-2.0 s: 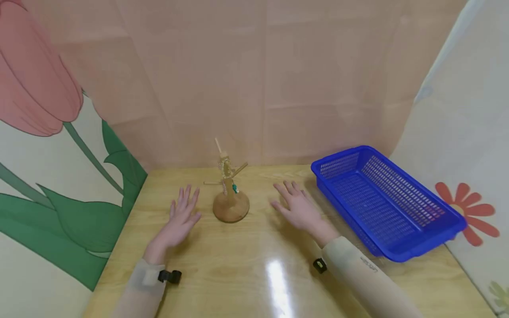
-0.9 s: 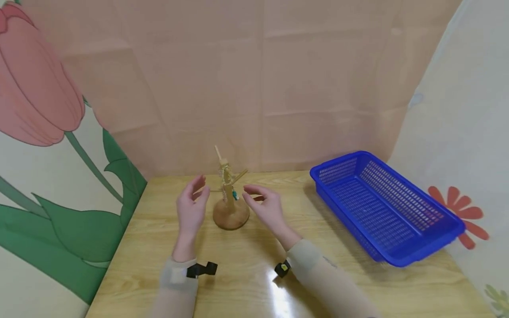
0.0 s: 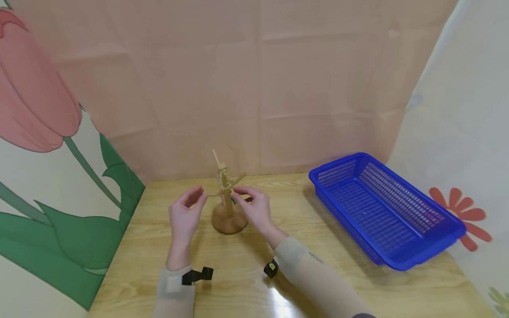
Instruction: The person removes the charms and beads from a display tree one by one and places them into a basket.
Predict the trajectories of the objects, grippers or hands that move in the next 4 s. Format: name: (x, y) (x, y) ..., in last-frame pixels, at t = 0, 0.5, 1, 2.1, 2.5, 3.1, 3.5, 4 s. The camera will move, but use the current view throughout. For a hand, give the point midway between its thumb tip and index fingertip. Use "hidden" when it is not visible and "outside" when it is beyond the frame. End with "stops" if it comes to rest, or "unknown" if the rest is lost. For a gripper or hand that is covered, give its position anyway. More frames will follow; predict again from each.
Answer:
green charm keychain: (234, 200) (233, 200) (234, 200) (247, 187) (254, 182) (268, 176) (284, 166) (308, 160)
right hand: (242, 192) (239, 192) (241, 192) (258, 179) (266, 173) (281, 165) (298, 154) (325, 148)

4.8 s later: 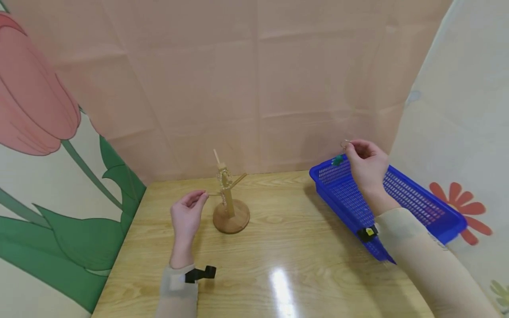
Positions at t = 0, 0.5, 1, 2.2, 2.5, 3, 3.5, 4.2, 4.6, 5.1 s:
green charm keychain: (339, 158) (353, 168) (363, 174) (359, 197) (363, 204) (362, 204) (361, 200) (352, 202) stops
right hand: (357, 143) (372, 155) (377, 163) (375, 187) (376, 194) (372, 194) (369, 187) (365, 187) (366, 184) (368, 180)

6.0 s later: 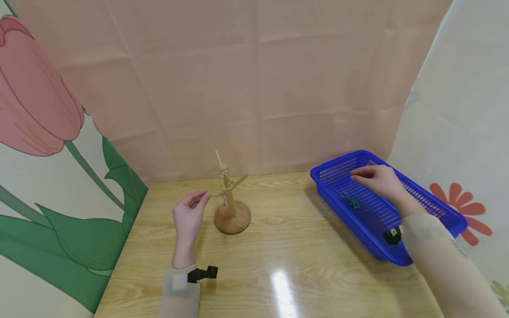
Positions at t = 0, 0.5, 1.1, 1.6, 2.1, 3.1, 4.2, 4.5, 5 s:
right hand: (361, 176) (352, 176) (335, 179) (307, 186) (278, 186) (241, 174) stops

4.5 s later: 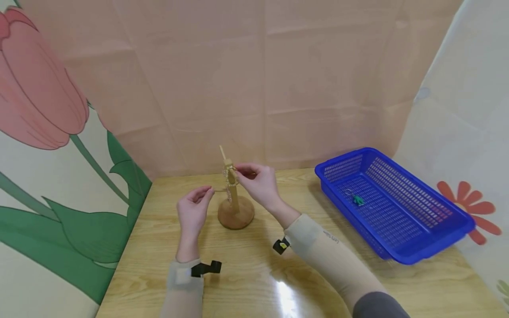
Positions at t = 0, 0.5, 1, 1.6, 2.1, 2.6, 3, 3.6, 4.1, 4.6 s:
pale bead bracelet: (231, 176) (232, 176) (233, 178) (234, 181) (235, 183) (244, 189) (247, 188) (253, 186) (261, 180) (270, 175)
right hand: (244, 170) (245, 171) (247, 173) (249, 175) (251, 178) (254, 179) (257, 179) (261, 177) (273, 173) (282, 166)

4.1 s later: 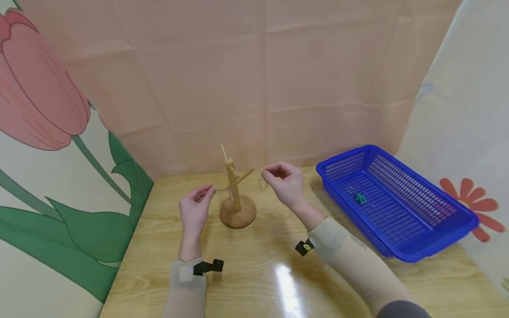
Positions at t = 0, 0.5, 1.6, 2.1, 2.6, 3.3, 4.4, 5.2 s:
pale bead bracelet: (262, 179) (272, 174) (339, 154) (358, 155) (359, 163) (368, 167) (371, 178) (374, 194)
right hand: (274, 172) (284, 165) (353, 143) (372, 146) (371, 156) (380, 160) (383, 171) (386, 188)

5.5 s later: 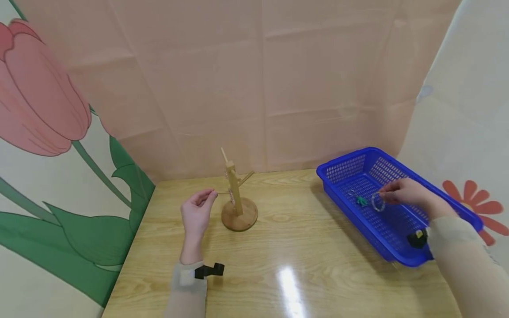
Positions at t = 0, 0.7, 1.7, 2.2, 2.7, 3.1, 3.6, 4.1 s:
right hand: (390, 194) (393, 196) (393, 188) (391, 181) (389, 179) (380, 175) (368, 171) (353, 170)

